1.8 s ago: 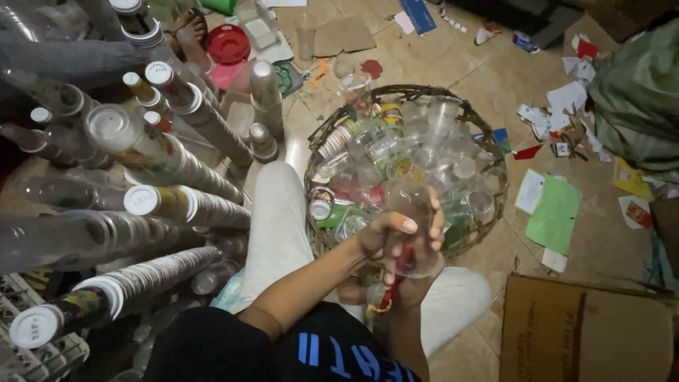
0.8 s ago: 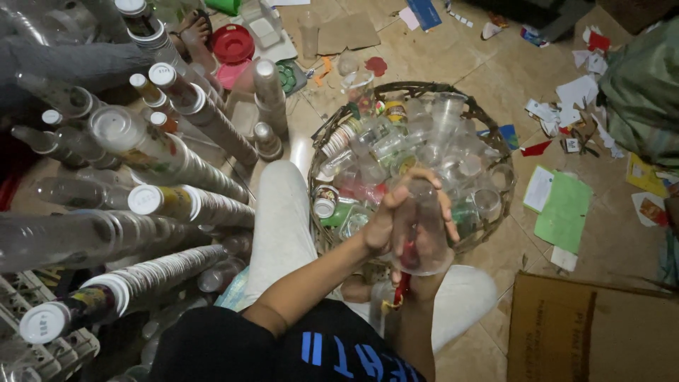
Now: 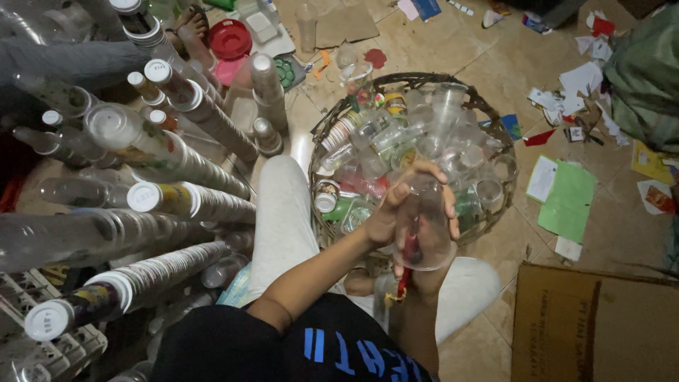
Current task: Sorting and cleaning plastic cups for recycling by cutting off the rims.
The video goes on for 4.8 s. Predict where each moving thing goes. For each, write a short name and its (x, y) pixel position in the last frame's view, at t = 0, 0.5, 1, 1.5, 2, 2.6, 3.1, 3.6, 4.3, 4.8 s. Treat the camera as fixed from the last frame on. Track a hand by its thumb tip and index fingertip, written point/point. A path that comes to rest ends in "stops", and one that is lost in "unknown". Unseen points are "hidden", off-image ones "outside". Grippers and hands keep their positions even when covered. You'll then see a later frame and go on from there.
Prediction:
clear plastic cup: (424, 223) (430, 221) (438, 228) (439, 222) (432, 222) (430, 230) (429, 234) (431, 231) (421, 224) (420, 224)
red utility knife: (407, 260) (412, 258) (424, 261) (421, 259) (415, 259) (412, 265) (414, 271) (413, 266) (405, 265) (407, 264)
left hand: (406, 186)/(447, 177) (421, 184)/(462, 176) (429, 194)/(464, 186) (433, 183)/(472, 173) (430, 210)/(452, 179) (417, 207)/(459, 187) (410, 212)/(452, 196) (416, 201)/(461, 192) (415, 192)/(443, 179) (415, 191)/(443, 179)
right hand: (444, 226)/(417, 234) (435, 222)/(419, 239) (455, 228)/(442, 228) (442, 227)/(432, 206) (439, 239)/(443, 220) (442, 248)/(447, 221) (436, 245)/(448, 214) (432, 246)/(451, 213) (427, 237)/(418, 227) (418, 236)/(420, 239)

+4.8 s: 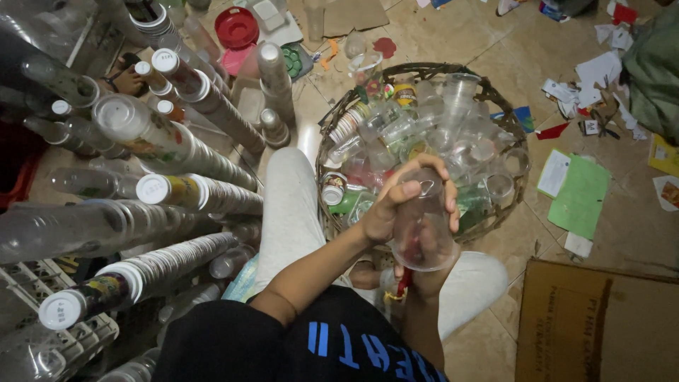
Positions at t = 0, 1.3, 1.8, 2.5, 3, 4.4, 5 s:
clear plastic cup: (423, 221) (428, 217) (425, 216) (426, 215) (419, 208) (202, 297) outside
red utility knife: (410, 260) (418, 258) (415, 258) (416, 257) (416, 247) (319, 244) (274, 262)
left hand: (418, 186)/(447, 174) (427, 168)/(459, 169) (417, 169)/(450, 166) (419, 171)/(452, 169) (417, 160)/(444, 157) (213, 281)/(163, 278) outside
right hand: (422, 231)/(423, 234) (441, 226)/(421, 227) (437, 222)/(420, 228) (435, 218)/(418, 237) (434, 207)/(416, 217) (328, 244)/(302, 221) (277, 254)/(254, 262)

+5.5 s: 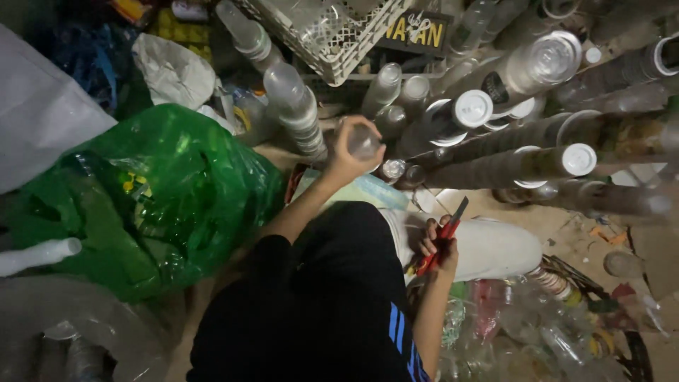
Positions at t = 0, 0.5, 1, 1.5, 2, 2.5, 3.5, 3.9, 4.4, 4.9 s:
clear plastic cup: (362, 145) (376, 155) (379, 152) (381, 136) (379, 139) (376, 136) (376, 123) stops
red utility knife: (443, 236) (445, 230) (450, 231) (444, 234) (440, 230) (443, 223) (491, 334) (472, 355) (449, 358) (437, 356)
left hand: (386, 147)/(370, 128) (389, 164)/(381, 147) (384, 167)/(378, 148) (383, 158)/(379, 133) (376, 165)/(371, 129) (378, 159)/(367, 144) (456, 185)/(454, 168) (490, 279)/(499, 276) (506, 282)/(534, 277) (492, 272)/(521, 262)
right hand: (459, 240)/(446, 222) (460, 230)/(447, 217) (461, 231)/(450, 217) (456, 233)/(446, 218) (451, 228)/(441, 212) (451, 221)/(442, 208) (517, 362)/(522, 349) (493, 381)/(502, 369) outside/(474, 373) (457, 381)/(460, 369)

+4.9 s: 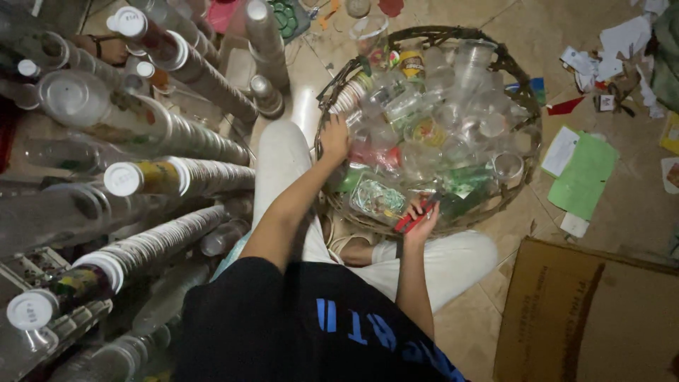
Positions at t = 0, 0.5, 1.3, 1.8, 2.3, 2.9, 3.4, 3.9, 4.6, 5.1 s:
red utility knife: (418, 214) (457, 194) (539, 184) (519, 213) (437, 201) (348, 207) (356, 213) (354, 218) (371, 256) (391, 241)
clear ribbed plastic cup: hidden (417, 129) (462, 114) (476, 90) (392, 125) (280, 174) (249, 216) (277, 199) (326, 185) (335, 198)
left hand: (350, 141)/(340, 115) (416, 152)/(411, 104) (440, 104)/(469, 93) (446, 88)/(483, 79) (377, 115)/(389, 133) (249, 166)/(263, 134) (232, 223)/(220, 188) (254, 205)/(283, 169) (264, 155)/(317, 137) (311, 172)/(323, 146)
right hand: (440, 201)/(430, 195) (477, 162)/(467, 164) (474, 164)/(515, 181) (510, 190)/(507, 204) (438, 209)/(441, 172) (352, 208)/(342, 204) (353, 216)/(348, 202) (355, 213)/(356, 221) (357, 259)/(352, 236) (371, 248)/(369, 231)

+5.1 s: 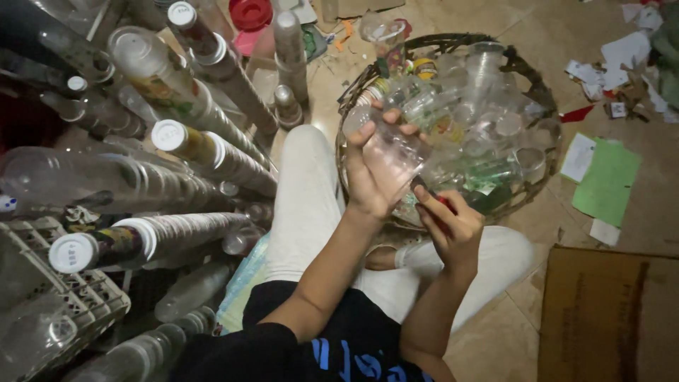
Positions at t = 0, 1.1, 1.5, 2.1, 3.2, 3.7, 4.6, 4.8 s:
red utility knife: (435, 198) (438, 220) (442, 222) (436, 216) (456, 202) (472, 200) (454, 196) (444, 192)
clear ribbed plastic cup: (386, 151) (397, 174) (408, 158) (394, 164) (419, 156) (423, 159) (404, 145) (407, 140)
left hand: (365, 125)/(375, 105) (376, 173)/(404, 130) (388, 167)/(408, 108) (372, 160)/(383, 126) (412, 130)/(423, 124) (415, 129)/(435, 132) (388, 121)/(414, 119) (397, 122)/(418, 118)
right hand: (415, 208)/(413, 190) (419, 218)/(416, 201) (424, 220)/(421, 207) (418, 214)/(415, 202) (444, 205)/(443, 188) (465, 201)/(463, 184) (446, 203)/(445, 178) (439, 200)/(439, 180)

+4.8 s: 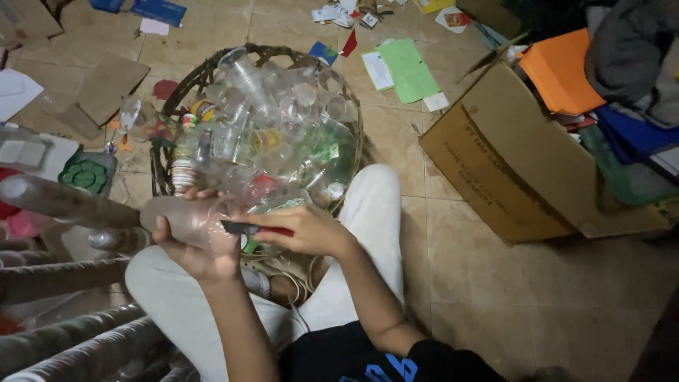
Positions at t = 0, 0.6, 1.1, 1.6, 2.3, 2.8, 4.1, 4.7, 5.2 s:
red utility knife: (259, 230) (254, 226) (263, 226) (258, 228) (264, 216) (270, 225) (275, 210) (275, 224) (278, 223)
clear ribbed plastic cup: (191, 222) (190, 221) (202, 226) (204, 229) (192, 210) (201, 223) (221, 221) (206, 224) (214, 220)
left hand: (162, 222)/(182, 195) (155, 215)/(180, 191) (170, 210)/(181, 198) (173, 214)/(192, 198) (184, 219)/(195, 196) (173, 212)/(184, 194) (201, 204)/(221, 193) (197, 218)/(207, 191) (206, 211)/(220, 193)
right hand: (260, 241)/(247, 225) (258, 237)/(246, 230) (258, 240)/(241, 226) (255, 241)/(237, 229) (265, 225)/(249, 212) (267, 240)/(253, 216) (268, 218)/(259, 205) (267, 233)/(255, 221) (271, 233)/(260, 221)

